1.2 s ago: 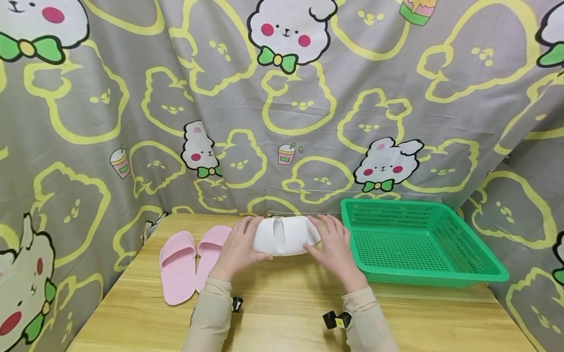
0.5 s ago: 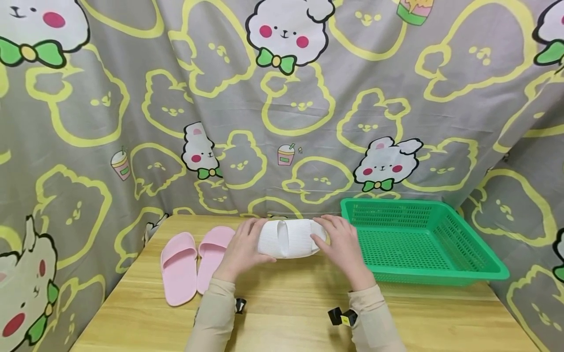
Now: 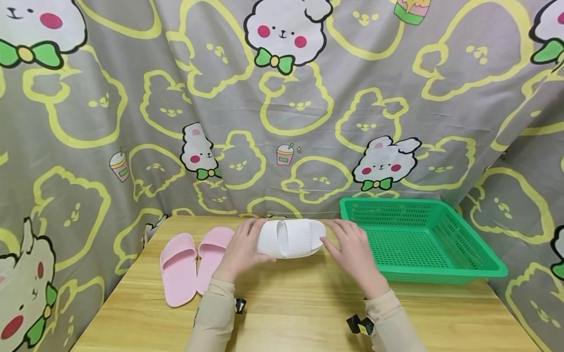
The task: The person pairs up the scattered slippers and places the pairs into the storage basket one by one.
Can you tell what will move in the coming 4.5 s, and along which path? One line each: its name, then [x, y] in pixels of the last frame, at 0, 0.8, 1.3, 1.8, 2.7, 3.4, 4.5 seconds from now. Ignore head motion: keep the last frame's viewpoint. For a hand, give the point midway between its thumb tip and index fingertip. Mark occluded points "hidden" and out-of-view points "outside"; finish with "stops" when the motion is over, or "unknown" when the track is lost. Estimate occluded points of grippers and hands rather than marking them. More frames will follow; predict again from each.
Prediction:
right hand: [324, 232] [346, 248] [364, 254] [380, 261] [400, 256] [407, 259] [405, 262]

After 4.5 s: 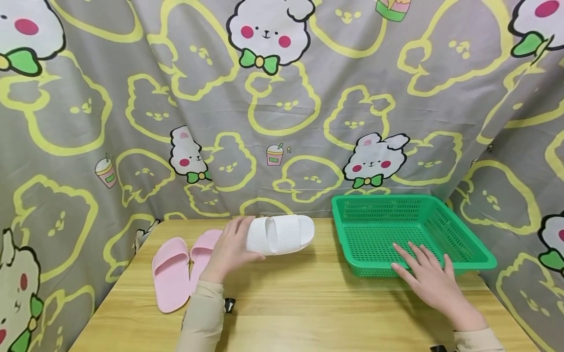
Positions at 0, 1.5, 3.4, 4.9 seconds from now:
stacked pair of white slippers: [277, 235] [284, 226] [308, 216] [327, 213]
left hand: [258, 239] [267, 231] [291, 219] [310, 214]

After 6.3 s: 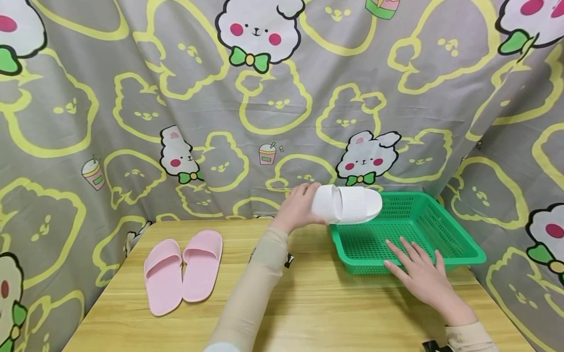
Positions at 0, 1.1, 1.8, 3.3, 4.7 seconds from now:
stacked pair of white slippers: [343, 204] [358, 198] [371, 196] [379, 193] [389, 200]
left hand: [325, 205] [341, 196] [355, 194] [365, 192] [377, 198]

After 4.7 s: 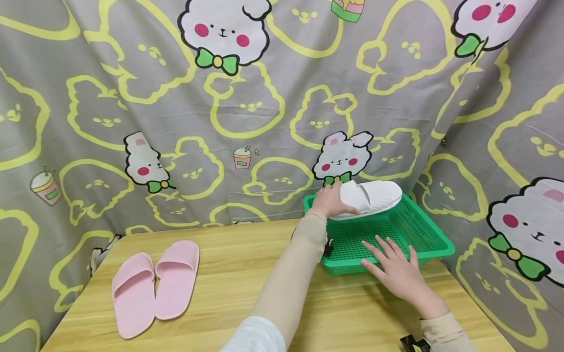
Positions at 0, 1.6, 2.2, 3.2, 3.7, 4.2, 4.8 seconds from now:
stacked pair of white slippers: [364, 198] [361, 212] [359, 217] [357, 220] [357, 221] [355, 223] [359, 226]
left hand: [353, 197] [351, 211] stops

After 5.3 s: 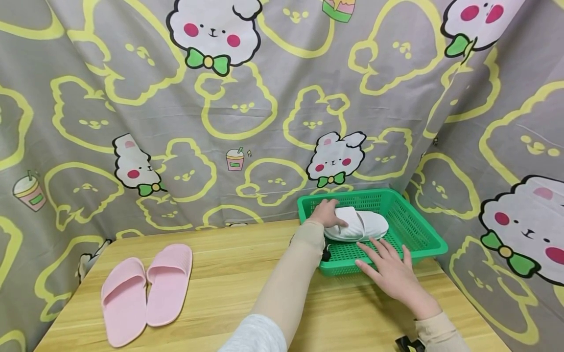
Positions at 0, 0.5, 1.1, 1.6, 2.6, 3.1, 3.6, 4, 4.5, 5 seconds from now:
left hand: [345, 214] [346, 215] [347, 214] [345, 211] [346, 202] [347, 198] [348, 196] [349, 192] [351, 188] [347, 184]

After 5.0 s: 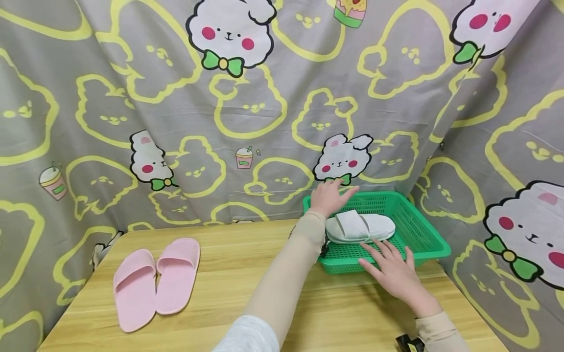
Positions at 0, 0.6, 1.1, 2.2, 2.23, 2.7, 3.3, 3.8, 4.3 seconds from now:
left hand: [353, 185] [347, 185] [337, 187] [317, 189] [316, 190] [304, 194] [286, 204] [273, 213] [259, 222]

